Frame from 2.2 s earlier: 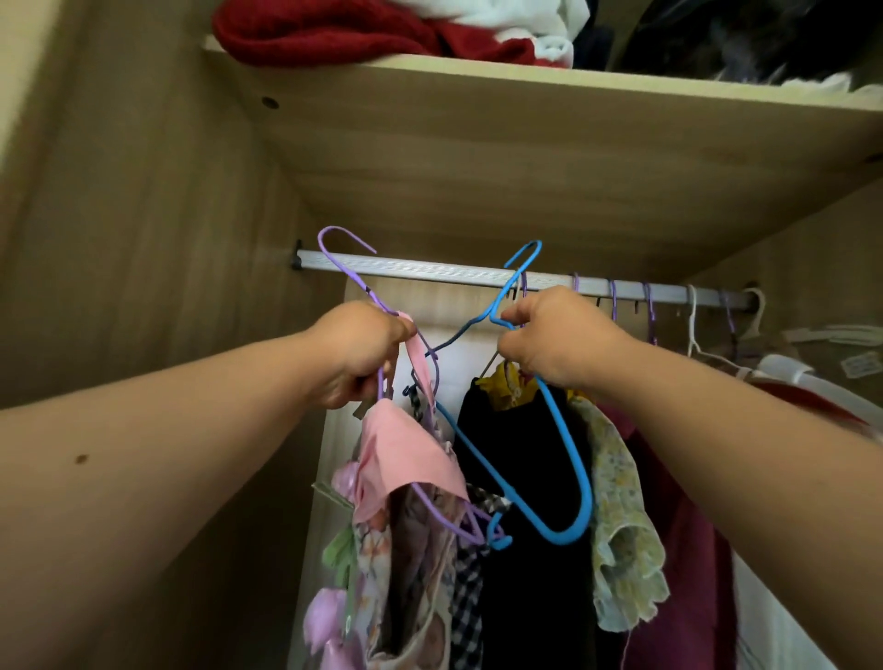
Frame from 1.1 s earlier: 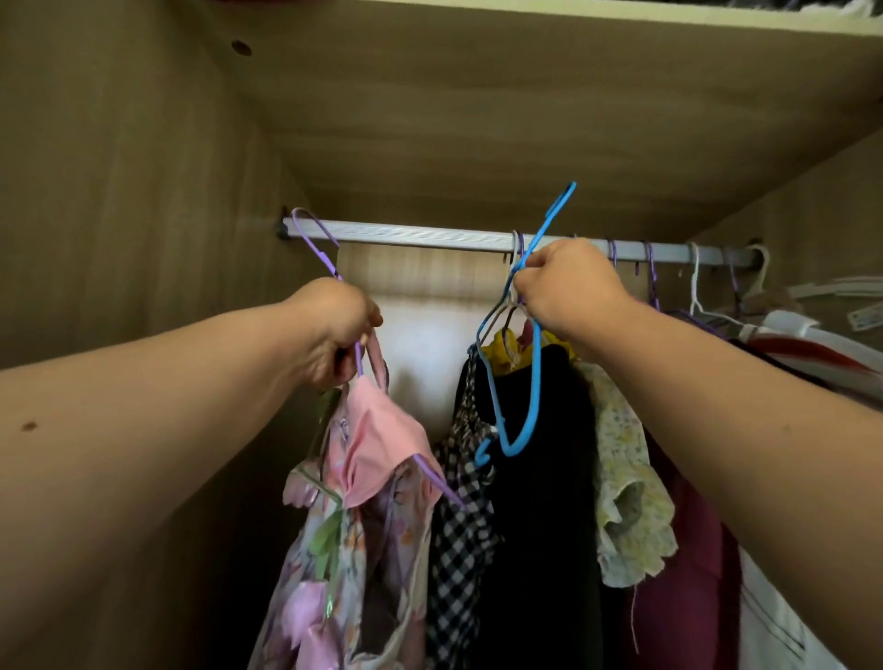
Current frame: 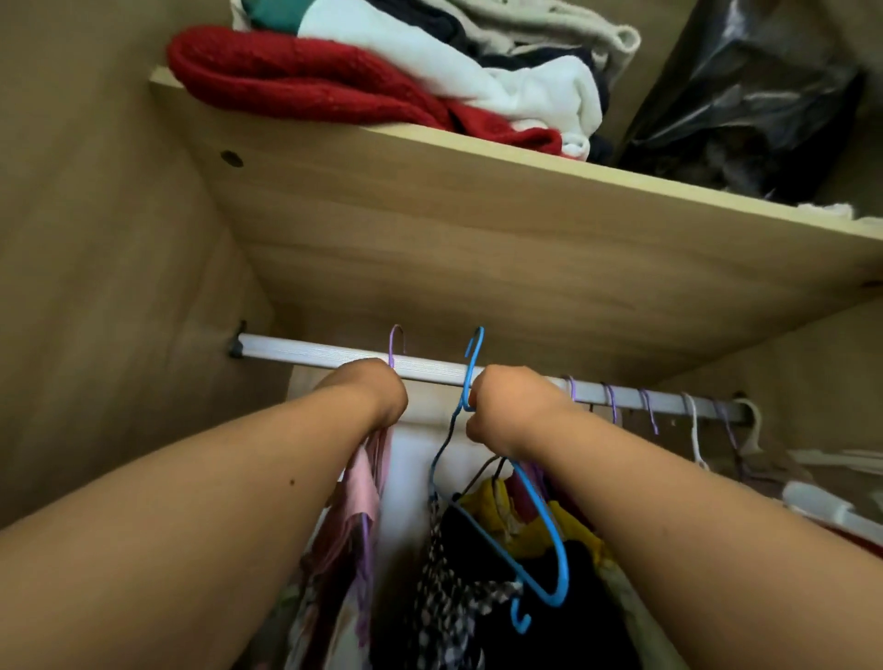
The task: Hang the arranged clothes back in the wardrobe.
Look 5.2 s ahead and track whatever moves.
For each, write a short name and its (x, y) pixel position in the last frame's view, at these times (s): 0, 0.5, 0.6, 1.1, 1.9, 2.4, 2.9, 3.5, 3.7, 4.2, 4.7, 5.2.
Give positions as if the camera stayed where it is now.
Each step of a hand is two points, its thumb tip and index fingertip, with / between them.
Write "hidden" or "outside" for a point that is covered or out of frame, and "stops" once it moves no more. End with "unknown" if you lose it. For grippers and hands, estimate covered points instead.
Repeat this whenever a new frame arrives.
pink floral dress on purple hanger: (345, 553) (384, 581) (388, 588) outside stops
checked garment on blue hanger: (466, 587) (460, 650) (458, 664) outside stops
left hand: (375, 392)/(373, 394) (399, 427)/(393, 432) (406, 414)/(395, 411) (670, 485)/(659, 368) unknown
right hand: (485, 418)/(488, 418) (446, 455)/(460, 434) (440, 449)/(470, 398) (657, 487)/(696, 366) unknown

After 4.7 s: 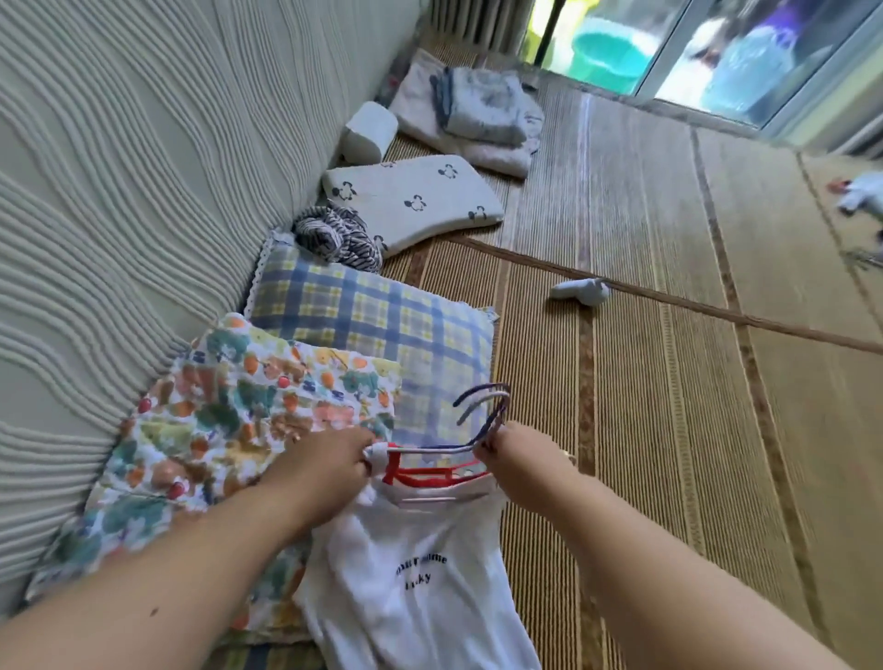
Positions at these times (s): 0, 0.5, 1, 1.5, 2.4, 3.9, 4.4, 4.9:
white tank top on pink hanger: (417, 573) outside hidden hidden hidden hidden hidden hidden
red-trimmed camisole on purple hanger: (430, 477) outside hidden hidden hidden hidden hidden hidden
left hand: (367, 452)/(368, 462) (790, 505)/(816, 517) unknown
right hand: (474, 440)/(483, 454) outside unknown

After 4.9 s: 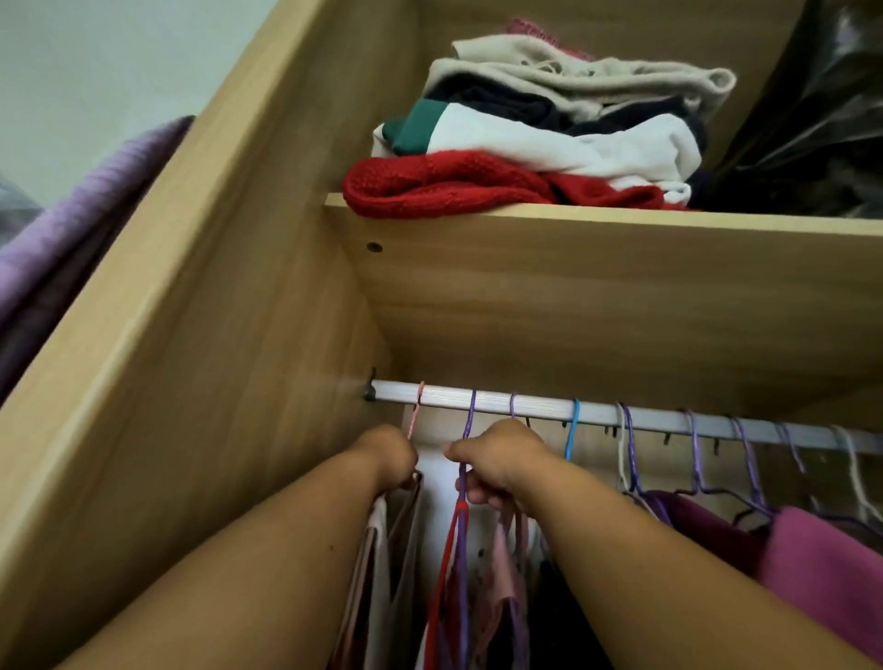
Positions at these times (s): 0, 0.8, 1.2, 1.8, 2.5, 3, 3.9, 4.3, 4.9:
white tank top on pink hanger: (384, 587) outside stops
red-trimmed camisole on purple hanger: (448, 594) outside outside hidden hidden hidden hidden hidden hidden
left hand: (397, 444)/(393, 456) (593, 624)/(524, 479) unknown
right hand: (442, 446)/(460, 463) (551, 554)/(525, 455) unknown

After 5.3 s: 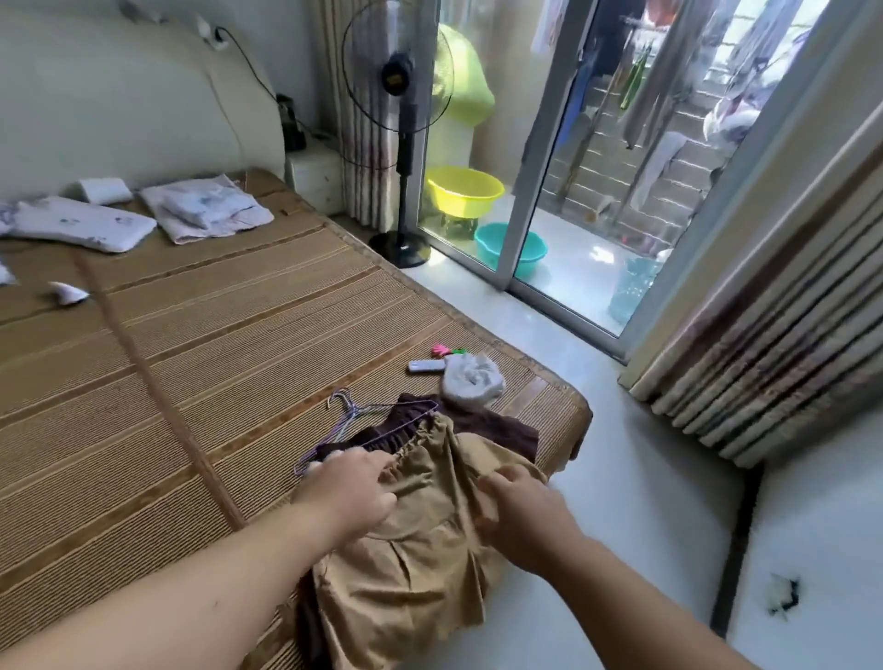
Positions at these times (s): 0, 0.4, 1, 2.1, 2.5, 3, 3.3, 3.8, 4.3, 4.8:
khaki and dark shorts on hangers: (414, 518) (414, 518) (414, 518) (427, 466) (414, 435) (271, 423) outside hidden hidden hidden
left hand: (392, 489)/(395, 453) (428, 437)/(415, 423) (390, 439)/(381, 430) (389, 389)/(390, 388) (366, 344)/(365, 344) (239, 313)/(229, 300) outside unknown
right hand: (474, 516)/(472, 479) (496, 419)/(483, 399) (421, 407)/(411, 395) (394, 386)/(402, 387) (375, 338)/(385, 339) (227, 312)/(259, 311) (21, 643)/outside unknown

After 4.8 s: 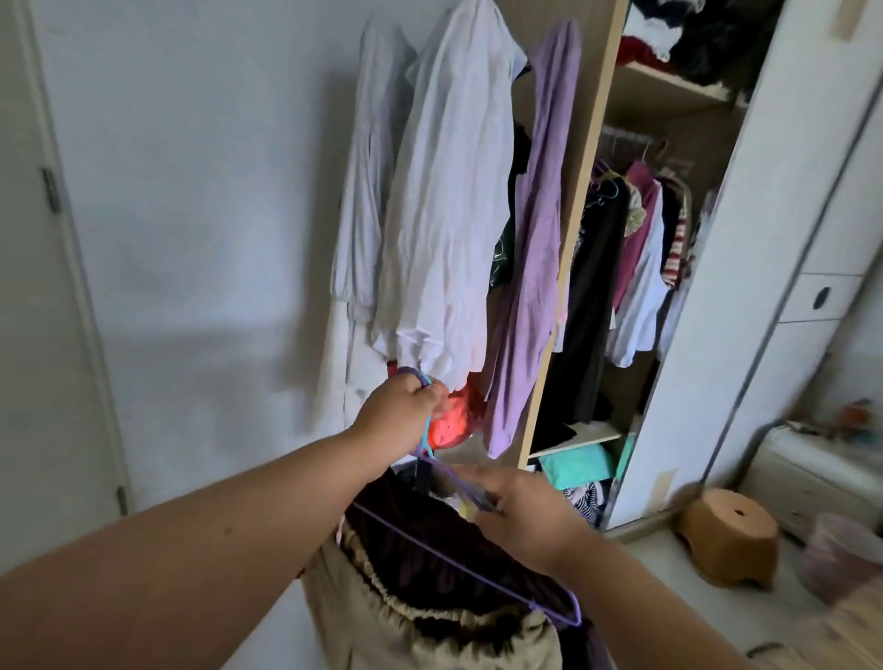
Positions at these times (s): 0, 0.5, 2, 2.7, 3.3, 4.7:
pink floral dress on purple hanger: (571, 286) (571, 286) (571, 286) (571, 286) (571, 286) (576, 188)
white tank top on pink hanger: (520, 263) (520, 263) (520, 263) (520, 263) (520, 263) (513, 214)
red-trimmed camisole on purple hanger: hidden hidden (577, 209) (577, 209) (577, 209) (558, 201)
khaki and dark shorts on hangers: (441, 594) (471, 449) (648, 306) (624, 259) (619, 240) (650, 205)
left hand: (439, 381)/(451, 393) (498, 341)/(504, 348) (656, 235)/(659, 241) (624, 203)/(626, 210) (617, 172)/(616, 183) (574, 168)/(567, 167)
right hand: (481, 508)/(438, 460) (517, 422)/(500, 388) (663, 282)/(650, 273) (638, 244)/(630, 242) (636, 217)/(630, 214) (650, 176)/(647, 179)

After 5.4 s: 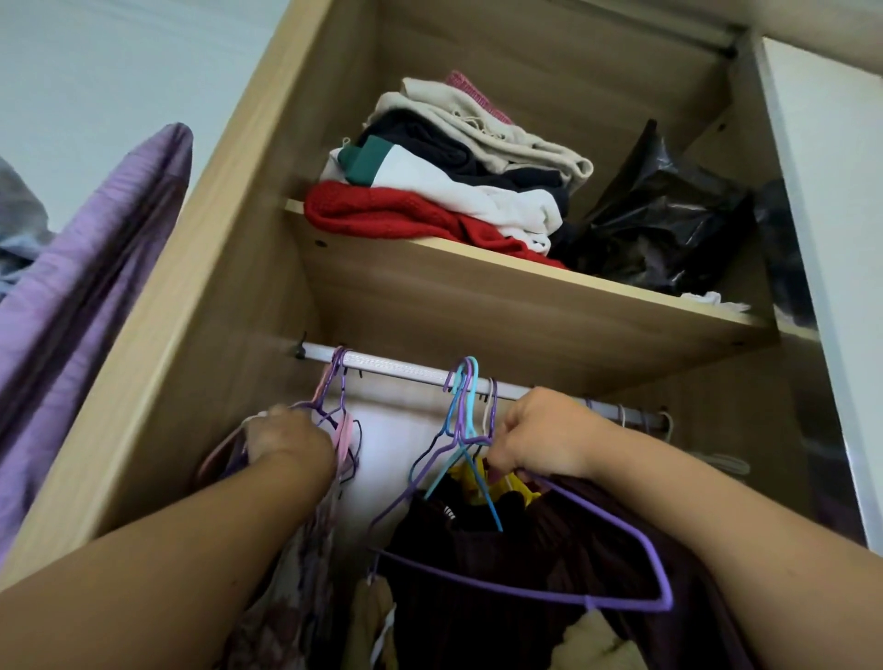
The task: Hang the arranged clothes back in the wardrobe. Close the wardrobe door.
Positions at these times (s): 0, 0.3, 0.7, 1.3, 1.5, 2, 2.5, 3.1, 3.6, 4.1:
pink floral dress on purple hanger: (304, 573) (582, 581) stops
white tank top on pink hanger: (235, 463) (288, 446) stops
khaki and dark shorts on hangers: (510, 580) (491, 567) (442, 541) (432, 495) (436, 503) (425, 509) (459, 577) stops
white sliding wardrobe door: (835, 263) (835, 263) (835, 263) (835, 263) (835, 263) (835, 263) (835, 263) (835, 263) outside outside
left hand: (318, 443)/(315, 431) (447, 392)/(437, 393) (455, 376)/(457, 370) (448, 376)/(444, 357) (448, 386)/(435, 375) (431, 393)/(418, 366) (508, 403)/(498, 372) outside/(867, 488) outside/(853, 505) outside/(829, 514)
right hand: (492, 459)/(503, 463) (482, 448)/(497, 453) (447, 431)/(466, 432) (435, 421)/(432, 409) (433, 434)/(437, 420) (415, 427)/(441, 437) (517, 428)/(515, 381) outside outside outside/(830, 500)

